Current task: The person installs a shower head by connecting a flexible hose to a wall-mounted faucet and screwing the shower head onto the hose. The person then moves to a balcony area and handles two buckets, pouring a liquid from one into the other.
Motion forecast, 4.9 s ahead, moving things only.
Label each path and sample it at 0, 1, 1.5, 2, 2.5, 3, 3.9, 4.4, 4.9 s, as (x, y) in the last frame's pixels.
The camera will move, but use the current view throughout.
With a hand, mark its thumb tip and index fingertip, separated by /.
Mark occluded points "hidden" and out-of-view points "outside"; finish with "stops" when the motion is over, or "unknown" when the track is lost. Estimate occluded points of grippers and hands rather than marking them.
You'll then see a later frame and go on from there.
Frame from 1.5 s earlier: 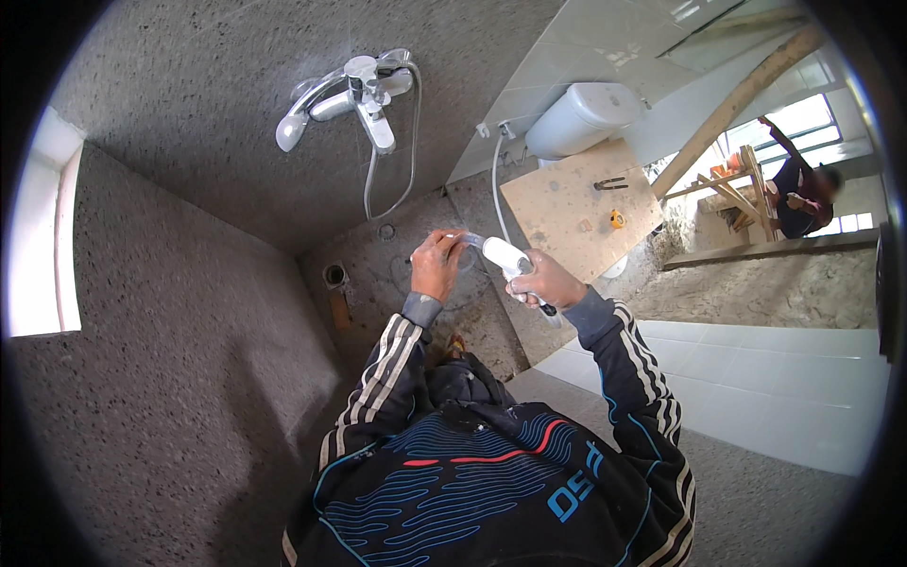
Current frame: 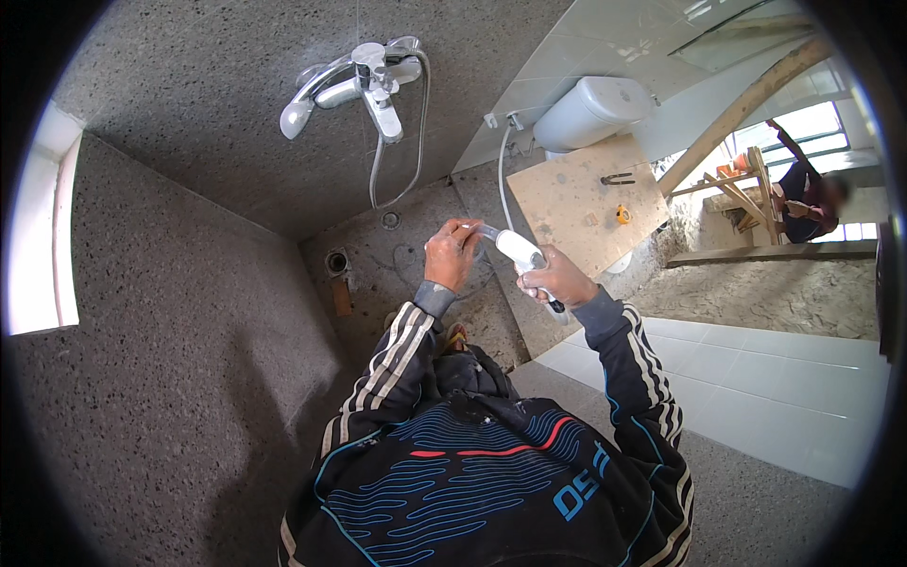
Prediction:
white handheld sprayer head with hose: (523, 254) (525, 252) (541, 255) (541, 255) (555, 231) (587, 187) (534, 123) (534, 131) (524, 114)
long clear flexible hose: (483, 230) (478, 233) (463, 228) (460, 224) (430, 251) (384, 254) (417, 226) (422, 225) (426, 226)
left hand: (478, 235)/(479, 225) (471, 236)/(477, 225) (470, 234)/(476, 221) (469, 235)/(474, 223) (416, 221)/(412, 213) (347, 231)/(341, 225) (388, 212)/(376, 211) (395, 210)/(383, 210) (400, 208)/(386, 210)
right hand: (521, 281)/(524, 276) (514, 280)/(515, 279) (511, 280)/(513, 283) (505, 279)/(512, 281) (505, 247)/(516, 239) (545, 190)/(555, 182) (504, 126)/(514, 130) (505, 133)/(512, 139) (494, 124)/(505, 127)

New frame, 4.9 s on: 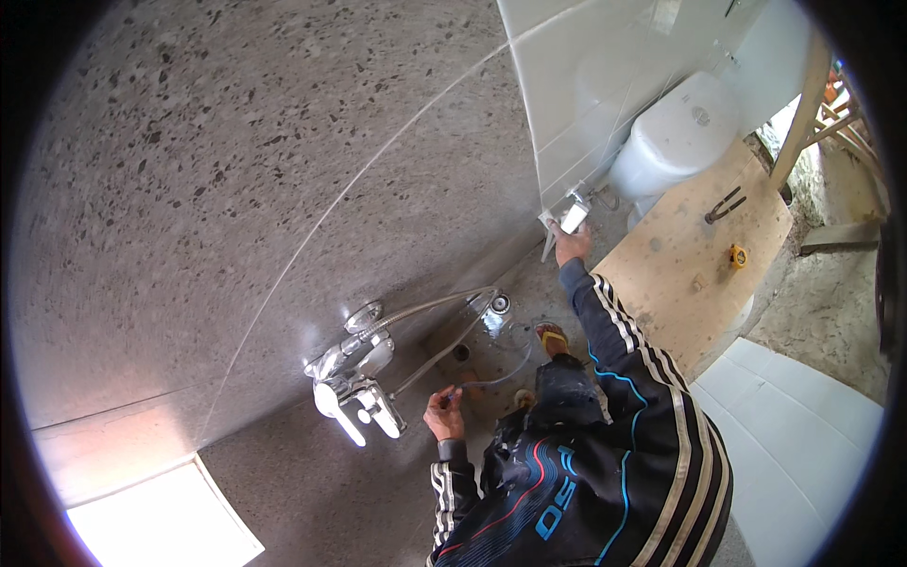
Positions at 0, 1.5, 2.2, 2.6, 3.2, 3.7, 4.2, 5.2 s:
long clear flexible hose: (496, 380) (524, 430) (505, 503) (592, 521) (653, 492) (770, 83) stops
left hand: (459, 391)/(450, 390) (489, 385)/(489, 402) outside/(465, 553) outside (601, 387)/(610, 398) (532, 422)/(534, 421) (602, 388)/(599, 387) (721, 324)/(710, 337)
right hand: (549, 220)/(565, 213) (612, 438)/(617, 435) (497, 475)/(496, 452) (649, 454)/(649, 446) (747, 463)/(762, 456) (690, 475)/(700, 465) (709, 464)/(716, 456) (797, 345)/(796, 347)

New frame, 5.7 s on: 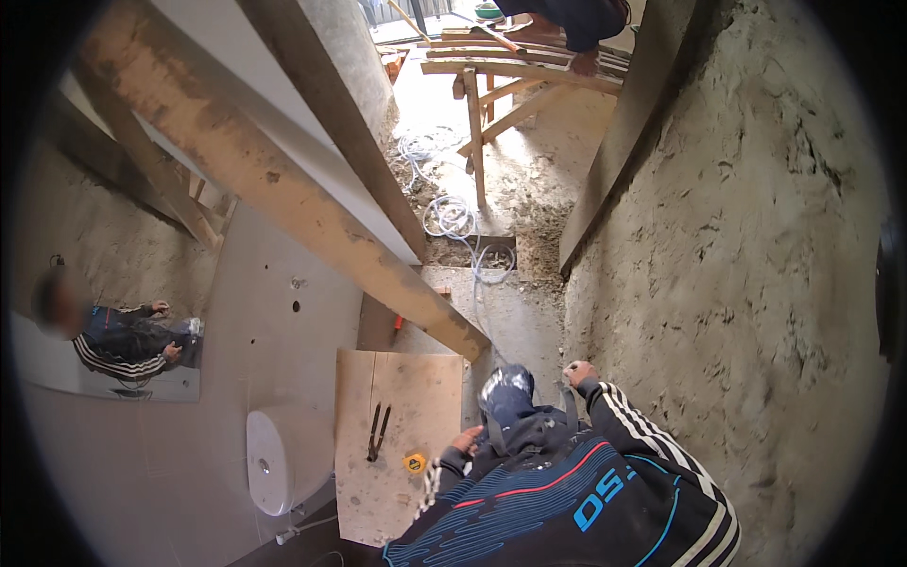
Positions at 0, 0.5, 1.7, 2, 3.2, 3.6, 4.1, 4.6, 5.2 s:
left hand: (477, 425)/(479, 429) (473, 365)/(478, 375) (410, 148)/(403, 153) (407, 128)/(399, 136) (368, 122)/(368, 134) (359, 89)/(366, 100) (362, 102)/(363, 113) (387, 60)/(388, 66) (396, 41)/(395, 47)
right hand: (563, 370)/(567, 370) (560, 307)/(566, 309) (457, 52)/(455, 49) (448, 53)/(447, 48) (403, 65)/(409, 70) (411, 62)/(416, 67) (407, 32)/(410, 37) (428, 7)/(430, 11) outside

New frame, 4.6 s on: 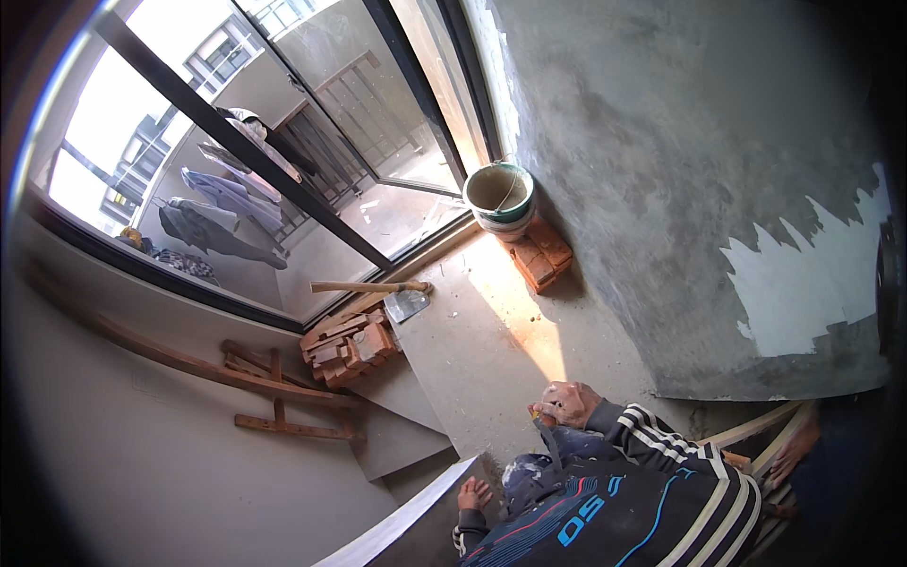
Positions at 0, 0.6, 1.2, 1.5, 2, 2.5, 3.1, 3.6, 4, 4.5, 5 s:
green bucket: (499, 194) (499, 194) (498, 193) (489, 164) (511, 204) (501, 314) (511, 301) (518, 281) (516, 215) hidden hidden
cement-coated orange bucket: (510, 228) (510, 228) (510, 228) (510, 228) (510, 228) (511, 229) (504, 200) (434, 157) (442, 134) (494, 162) (533, 247)
left hand: (472, 481)/(474, 480) (413, 386)/(414, 390) (375, 298)/(376, 305) (381, 282)/(382, 291) (424, 222)/(424, 225) (499, 266)/(489, 263) (490, 233)/(475, 233) (398, 207)/(401, 206) (405, 185)/(411, 186) (457, 180)/(464, 181) (481, 238)/(476, 246)
right hand: (543, 411)/(544, 406) (482, 256)/(491, 254) (508, 199)/(520, 210) (500, 162)/(500, 175) (523, 230)/(519, 239) (521, 343)/(509, 350) (522, 331)/(510, 341) (531, 312)/(522, 317) (532, 240)/(526, 248) (520, 204)/(537, 216) (536, 271)/(552, 277)

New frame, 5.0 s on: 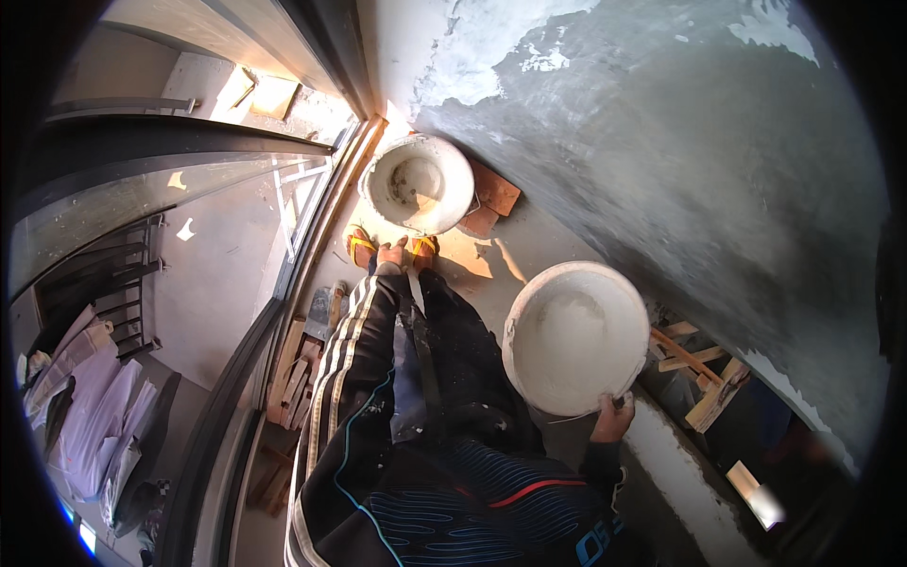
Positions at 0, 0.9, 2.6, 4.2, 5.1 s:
green bucket: hidden (508, 321) hidden (489, 292) (423, 180)
cement-coated orange bucket: (575, 339) (566, 349) (560, 341) (250, 339) (337, 327)
cement-coated whitish bucket: (418, 184) (419, 182) (418, 186) (404, 213) hidden
left hand: (403, 235)/(394, 239) (426, 206)/(422, 214) (410, 214)/(399, 222) (244, 357)/(242, 342) (298, 307)/(288, 297)
right hand: (606, 391)/(615, 380) (592, 403)/(602, 391) (574, 390)/(588, 379) (512, 275)/(507, 266) (482, 264)/(478, 261)

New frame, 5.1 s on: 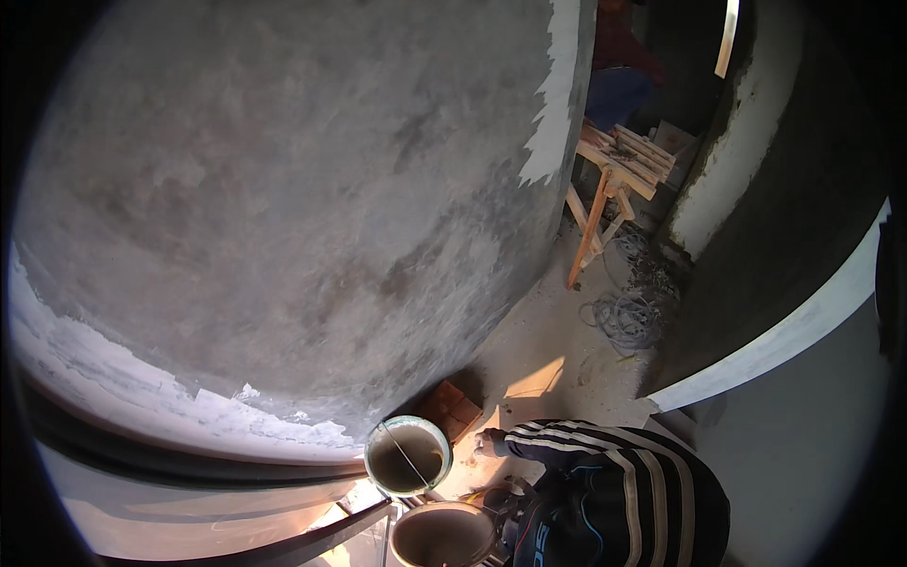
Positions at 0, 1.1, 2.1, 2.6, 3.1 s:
cement-coated orange bucket: (444, 536) (695, 274) (697, 166) (692, 150) (678, 124)
left hand: (441, 554)/(434, 557) (675, 265)/(672, 265) (673, 155)/(665, 153) (659, 170)/(653, 169) (659, 171)/(654, 169)
right hand: (477, 427)/(478, 428) (712, 312)/(709, 313) (718, 179)/(715, 181) (713, 162)/(710, 163) (697, 137)/(694, 137)

